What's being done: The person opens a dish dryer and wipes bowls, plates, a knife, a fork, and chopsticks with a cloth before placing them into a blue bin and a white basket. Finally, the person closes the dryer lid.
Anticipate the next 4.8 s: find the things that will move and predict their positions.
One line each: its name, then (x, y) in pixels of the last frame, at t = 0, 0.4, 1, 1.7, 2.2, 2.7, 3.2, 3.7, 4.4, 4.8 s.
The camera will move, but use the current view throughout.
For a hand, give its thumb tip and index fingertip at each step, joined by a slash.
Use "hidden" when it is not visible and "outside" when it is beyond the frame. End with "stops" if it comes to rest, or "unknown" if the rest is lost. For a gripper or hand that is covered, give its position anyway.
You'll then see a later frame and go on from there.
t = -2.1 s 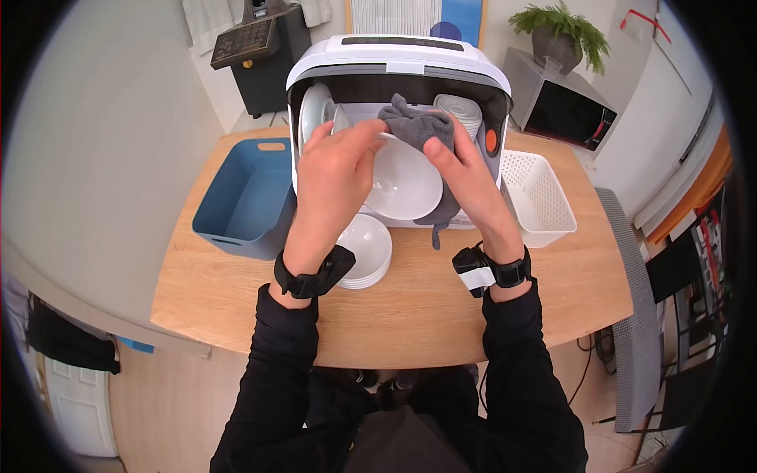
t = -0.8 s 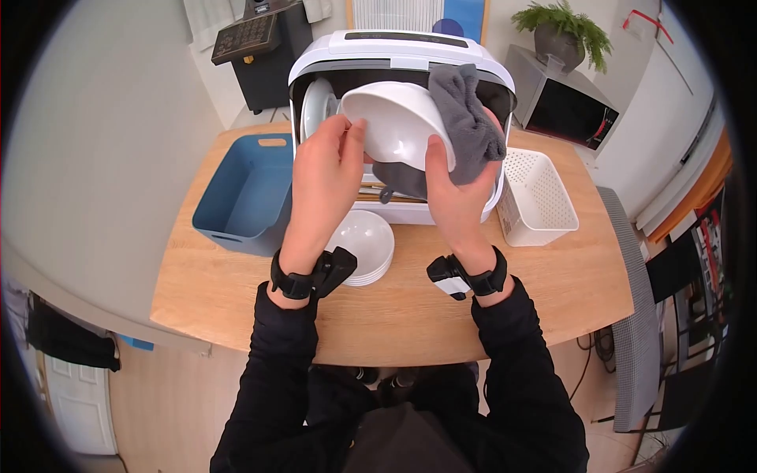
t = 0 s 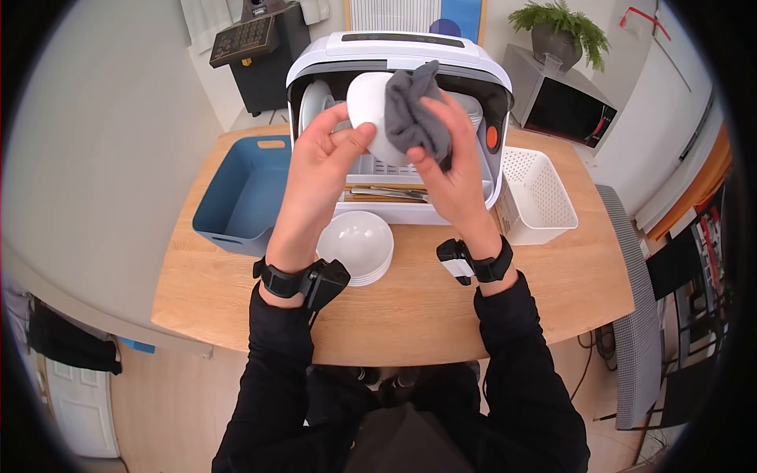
gray cloth: (416, 114) (461, 122) (416, 175) (409, 145) (365, 167) (415, 165) (429, 170) (438, 170) (490, 145) (519, 142)
round white bowl: (378, 116) (429, 147) (370, 159) (401, 197) (369, 194) (353, 205) (348, 234) (356, 236) (358, 243) (358, 243)
left hand: (373, 124)/(376, 105) (397, 181)/(408, 159) (346, 210)/(371, 196) (379, 166)/(372, 150) (342, 177)/(340, 178) (312, 188)/(307, 187) (312, 214)/(306, 213) (321, 231)/(315, 230) (338, 204)/(323, 201) (440, 105)/(425, 106)
right hand: (402, 153)/(421, 103) (469, 100)/(456, 91) (400, 166)/(405, 135) (411, 172)/(417, 127) (373, 196)/(371, 162) (420, 188)/(419, 161) (432, 190)/(434, 160) (441, 188)/(444, 159) (489, 137)/(493, 119) (522, 139)/(523, 125)

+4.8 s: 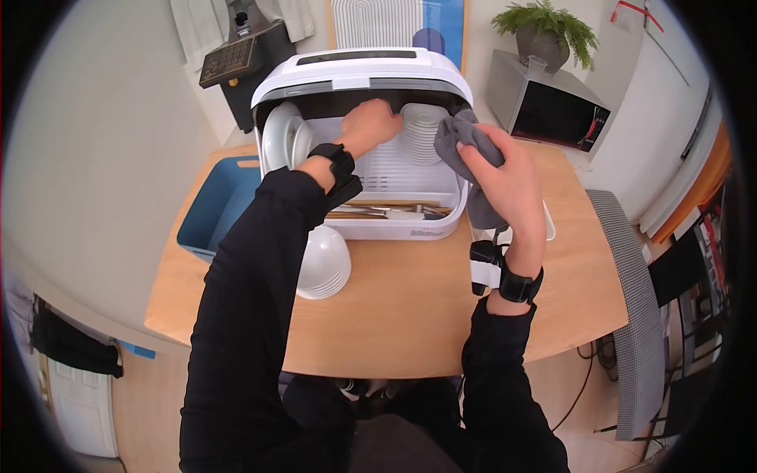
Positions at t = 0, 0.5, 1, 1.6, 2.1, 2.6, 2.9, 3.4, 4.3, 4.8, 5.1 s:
gray cloth: (466, 151) (482, 147) (470, 147) (341, 168) (329, 179) (344, 173) (348, 184) (365, 185) (355, 175) (376, 170) (379, 169)
small white saucer: (423, 114) (426, 115) (411, 115) (326, 183) (323, 219) (311, 210) (326, 212) (320, 170) (325, 198) (308, 222) (307, 250)
left hand: (400, 119)/(387, 120) (410, 112)/(392, 107) (392, 111)/(388, 119) (316, 173)/(315, 177) (307, 193)/(304, 194) (302, 190)/(302, 185) (317, 192)/(314, 180) (300, 184)/(298, 175) (315, 196)/(309, 189) (293, 211)/(292, 196) (296, 233)/(299, 221)
right hand: (465, 148)/(474, 132) (481, 143)/(486, 131) (469, 141)/(475, 129) (340, 196)/(339, 166) (335, 205)/(324, 179) (332, 196)/(349, 151) (344, 205)/(343, 165) (343, 177)/(360, 145) (337, 196)/(348, 152) (347, 179)/(370, 134) (350, 177)/(372, 136)

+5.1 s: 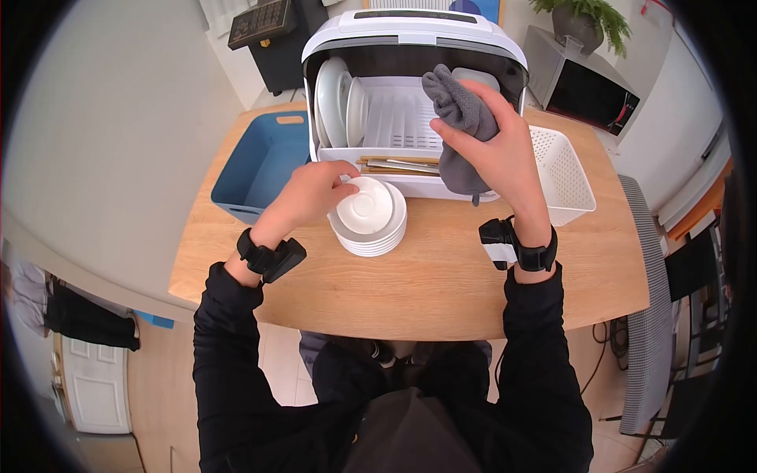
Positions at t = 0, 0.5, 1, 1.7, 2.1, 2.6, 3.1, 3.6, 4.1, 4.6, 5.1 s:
gray cloth: (461, 122) (466, 121) (472, 119) (535, 109) (522, 102) (514, 104) (451, 92) (422, 129) (450, 126) (440, 129) (451, 123)
small white saucer: (364, 206) (368, 213) (374, 218) stops
small white saucer: (479, 79) (479, 79) (479, 79) (479, 79) (472, 79) (455, 80) (389, 121) (385, 128) (412, 111) (415, 111) (402, 114)
left hand: (353, 188)/(354, 176) (363, 195)/(364, 186) (355, 200)/(355, 187) (447, 84)/(441, 81) (462, 81)/(442, 68) (435, 70)/(429, 71) (366, 114)/(355, 109) (378, 113)/(383, 101) (392, 118)/(385, 109) (391, 124)/(400, 109) (383, 127)/(387, 110)
right hand: (435, 127)/(452, 90) (441, 125)/(455, 87) (447, 120)/(463, 83) (524, 102)/(542, 85) (514, 112)/(535, 84) (501, 102)/(524, 84) (452, 122)/(453, 80) (415, 160)/(409, 129) (413, 152)/(431, 82) (428, 149)/(427, 98) (424, 139)/(428, 94)

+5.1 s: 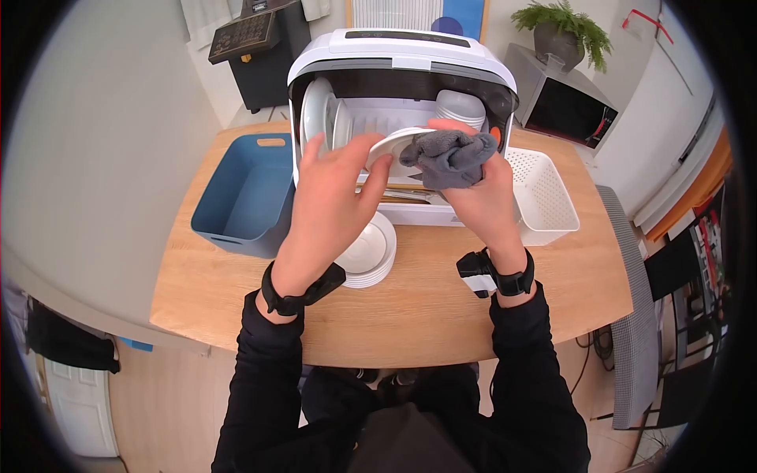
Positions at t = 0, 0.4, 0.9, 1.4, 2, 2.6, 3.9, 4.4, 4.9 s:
gray cloth: (450, 158) (438, 168) (444, 172) (443, 169) (432, 176) (451, 167) (441, 162) (446, 150) (446, 158)
small white saucer: (401, 150) (396, 153) (423, 158) (413, 154) (410, 156) (415, 147) (416, 181) (411, 164) (406, 171)
left hand: (379, 162)/(385, 145) (370, 162)/(372, 141) (378, 179)/(386, 173) (380, 174)/(390, 153) (369, 165)/(375, 144) (378, 157)/(381, 137) (378, 176)/(394, 164) (384, 171)/(384, 151) (386, 173)/(383, 156)
right hand: (421, 175)/(427, 129) (417, 176)/(425, 131) (433, 178)/(432, 136) (422, 181)/(424, 133) (422, 179)/(422, 132) (423, 177)/(426, 127) (424, 183)/(430, 151) (427, 173)/(441, 141) (420, 182)/(442, 144)

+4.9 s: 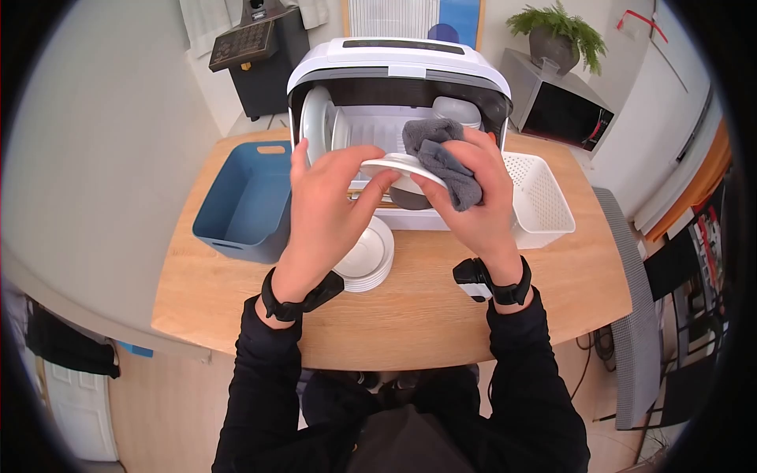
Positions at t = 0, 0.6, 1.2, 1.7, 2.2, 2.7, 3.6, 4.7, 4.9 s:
gray cloth: (440, 160) (430, 165) (444, 167) (471, 205) (468, 210) (469, 216) (462, 209) (445, 189) (444, 190)
small white saucer: (402, 171) (406, 179) (348, 220) (353, 247) (359, 250) stops
left hand: (383, 175)/(380, 159) (381, 177)/(381, 168) (330, 205)/(326, 192) (339, 235)/(332, 222) (341, 237)/(329, 233) (343, 242)/(326, 233) (344, 241)/(325, 236) (438, 106)/(420, 99) (430, 105)/(425, 101)
right hand: (416, 183)/(436, 146) (419, 190)/(423, 155) (434, 177)/(442, 153) (448, 185)/(471, 168) (452, 188)/(468, 174) (455, 191)/(466, 177) (454, 192)/(462, 182) (454, 200)/(458, 182) (453, 200)/(455, 183)

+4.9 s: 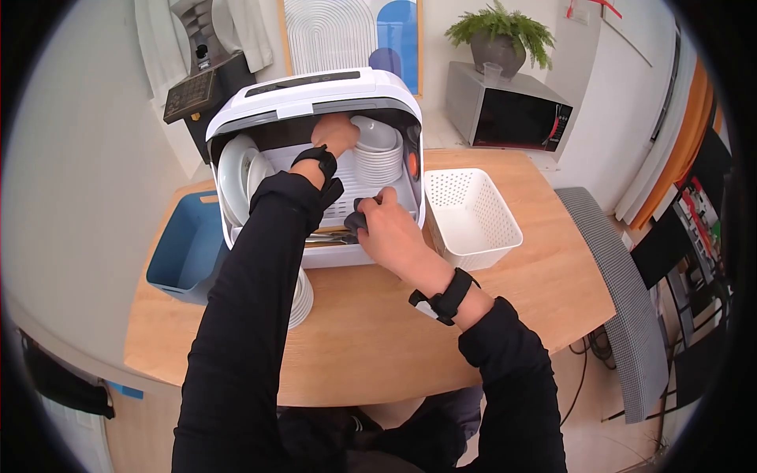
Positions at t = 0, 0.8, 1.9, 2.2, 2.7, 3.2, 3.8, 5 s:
gray cloth: (356, 220) (287, 196) (289, 158) (300, 186) (300, 185) (289, 173) (286, 169) (308, 171)
small squarish white dish: (374, 132) (285, 216) (274, 217) (264, 207) (270, 206) (257, 194) (264, 203) (248, 184)
left hand: (349, 135)/(346, 132) (266, 195)/(261, 187) (255, 194)/(254, 182) (239, 189)/(237, 178) (240, 199)/(237, 192) (227, 194)/(229, 183) (237, 205)/(239, 183) (223, 184)/(228, 166)
right hand: (367, 229)/(368, 211) (298, 218)/(288, 189) (305, 181)/(282, 152) (278, 190)/(285, 151) (296, 204)/(287, 168) (287, 207)/(278, 159) (298, 205)/(268, 167) (295, 190)/(298, 138)

